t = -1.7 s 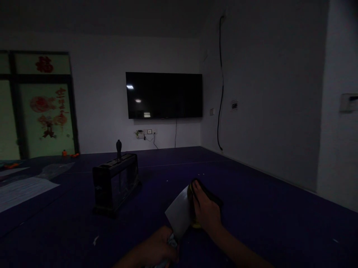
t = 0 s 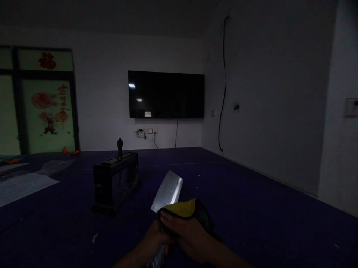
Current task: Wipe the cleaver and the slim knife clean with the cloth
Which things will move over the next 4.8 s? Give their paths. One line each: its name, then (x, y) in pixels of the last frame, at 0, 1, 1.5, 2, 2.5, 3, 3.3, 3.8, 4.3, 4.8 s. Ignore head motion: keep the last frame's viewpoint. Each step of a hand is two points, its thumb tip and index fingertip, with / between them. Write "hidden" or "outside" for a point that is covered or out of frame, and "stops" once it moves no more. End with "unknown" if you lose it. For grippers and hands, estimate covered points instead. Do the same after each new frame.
steel cleaver with patterned handle: (164, 202) (165, 202) (166, 199) (166, 199) (164, 209) (166, 199) (163, 202) (164, 209) (175, 195) (175, 194)
left hand: (172, 240)/(175, 236) (173, 245)/(173, 239) (174, 246)/(177, 235) (174, 247)/(174, 240) (173, 248)/(173, 241) (175, 248)/(178, 238) (174, 248)/(173, 244) (174, 250)/(173, 243) (176, 253)/(181, 229) (176, 253)/(180, 224)
right hand: (180, 239)/(161, 219) (186, 228)/(164, 209) (183, 234)/(161, 216) (183, 229)/(162, 212) (185, 225)/(165, 205) (182, 232)/(161, 215) (182, 228)/(163, 210) (185, 225)/(167, 204) (175, 243)/(161, 219) (173, 243)/(161, 219)

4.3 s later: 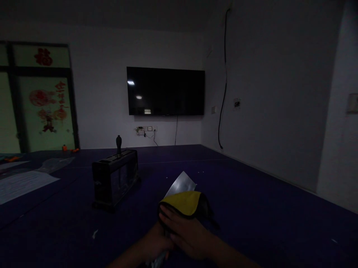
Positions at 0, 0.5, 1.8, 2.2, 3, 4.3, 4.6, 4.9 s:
steel cleaver with patterned handle: (175, 192) (175, 191) (177, 190) (175, 188) (173, 189) (164, 208) stops
left hand: (175, 248)/(180, 225) (175, 248)/(180, 220) (175, 251)/(182, 225) (174, 248)/(174, 240) (175, 247)/(181, 238) (173, 249)/(172, 240) stops
right hand: (174, 238)/(160, 216) (172, 239)/(160, 215) (173, 234)/(161, 212) (173, 227)/(163, 206) (172, 233)/(162, 209) (174, 224)/(167, 202) (174, 225)/(166, 203) (174, 226)/(165, 206)

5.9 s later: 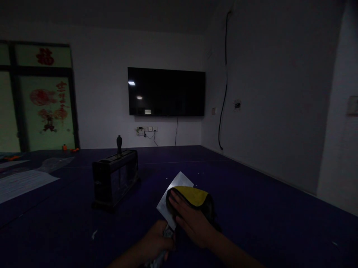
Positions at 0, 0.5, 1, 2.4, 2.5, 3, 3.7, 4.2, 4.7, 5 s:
left hand: (174, 249)/(173, 239) (173, 250)/(173, 241) (173, 251)/(173, 243) (171, 255)/(174, 247) (172, 255)/(174, 246) (172, 254)/(174, 243) (172, 257)/(173, 249) (172, 255)/(174, 246) stops

